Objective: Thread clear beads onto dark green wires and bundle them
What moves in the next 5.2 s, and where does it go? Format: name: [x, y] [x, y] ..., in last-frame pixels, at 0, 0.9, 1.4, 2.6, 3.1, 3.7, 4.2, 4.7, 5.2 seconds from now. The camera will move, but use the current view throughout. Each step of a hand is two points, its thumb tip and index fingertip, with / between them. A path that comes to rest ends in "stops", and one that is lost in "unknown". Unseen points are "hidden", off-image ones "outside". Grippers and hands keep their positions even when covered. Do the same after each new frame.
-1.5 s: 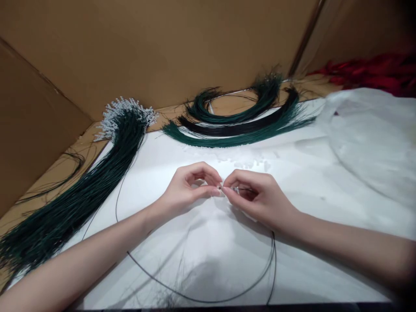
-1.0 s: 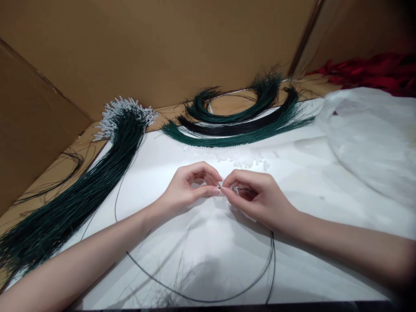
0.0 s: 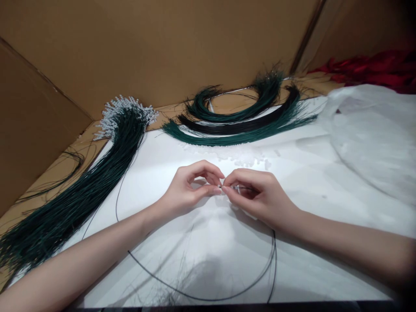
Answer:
left hand: [223, 193]/[221, 180] [224, 194]/[221, 176] [225, 193]/[222, 175] [221, 185]/[223, 170] [220, 187]/[224, 174] [218, 184]/[220, 170] [219, 185]/[221, 171] [222, 188]/[223, 173] [221, 163]/[220, 161]
right hand: [228, 190]/[228, 197] [227, 189]/[229, 196] [228, 188]/[229, 195] [229, 186]/[232, 191] [229, 189]/[227, 188] [228, 187]/[229, 192] stops

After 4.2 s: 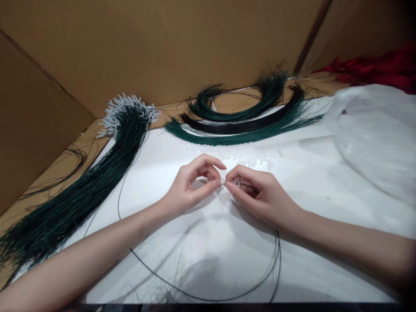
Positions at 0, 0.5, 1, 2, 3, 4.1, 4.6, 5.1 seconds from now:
left hand: [222, 184]/[224, 171] [225, 187]/[226, 172] [223, 163]/[223, 161] [218, 181]/[215, 172] [222, 189]/[218, 175] [223, 189]/[218, 177] stops

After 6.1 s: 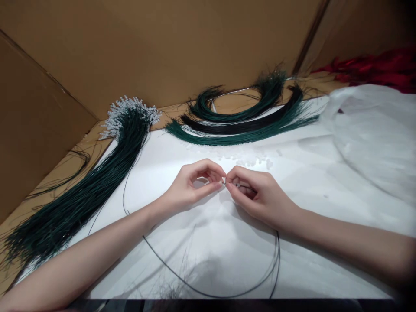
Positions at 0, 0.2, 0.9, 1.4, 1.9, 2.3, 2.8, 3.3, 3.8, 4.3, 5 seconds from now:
left hand: [224, 186]/[224, 178] [225, 188]/[225, 180] [222, 183]/[224, 175] [224, 186]/[224, 177] [223, 185]/[223, 175] [221, 184]/[223, 174] [223, 185]/[223, 175] [217, 175]/[219, 169] [224, 160]/[221, 159] [222, 176]/[218, 171] [223, 186]/[218, 176]

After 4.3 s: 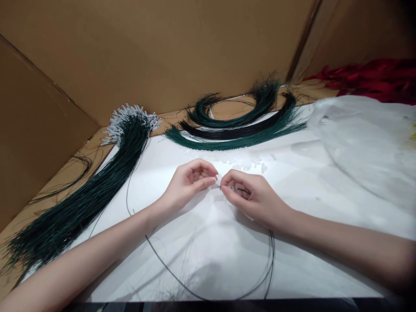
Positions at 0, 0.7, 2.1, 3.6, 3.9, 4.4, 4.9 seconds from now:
left hand: [218, 180]/[214, 175] [219, 189]/[214, 180] [219, 192]/[214, 181] stops

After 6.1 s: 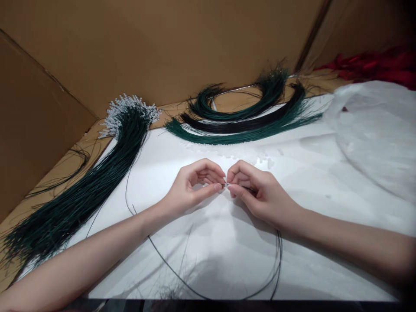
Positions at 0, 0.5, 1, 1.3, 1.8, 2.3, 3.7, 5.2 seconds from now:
dark green wires with threaded beads: [256, 293] [256, 293] [257, 294] [257, 293] [257, 293] [257, 293] [256, 293] [268, 294]
left hand: [225, 189]/[224, 177] [224, 186]/[223, 178] [223, 187]/[220, 179] [221, 187]/[217, 179] [217, 178]/[218, 174] unknown

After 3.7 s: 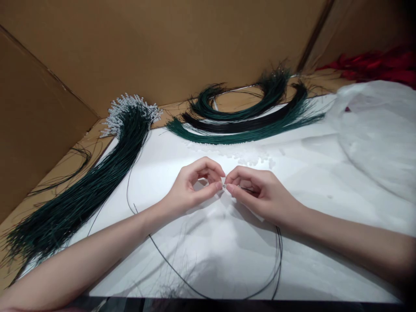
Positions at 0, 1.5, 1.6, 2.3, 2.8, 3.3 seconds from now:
dark green wires with threaded beads: [257, 293] [269, 294] stops
left hand: [225, 187]/[223, 179] [226, 183]/[235, 167] [225, 183]/[236, 168] [229, 185]/[237, 172] [228, 184]/[234, 176] [222, 179]/[223, 175]
right hand: [228, 188]/[230, 192] [227, 185]/[228, 185] [227, 186]/[228, 182] [226, 195]/[229, 182] [227, 198]/[230, 184] [228, 192]/[227, 176]

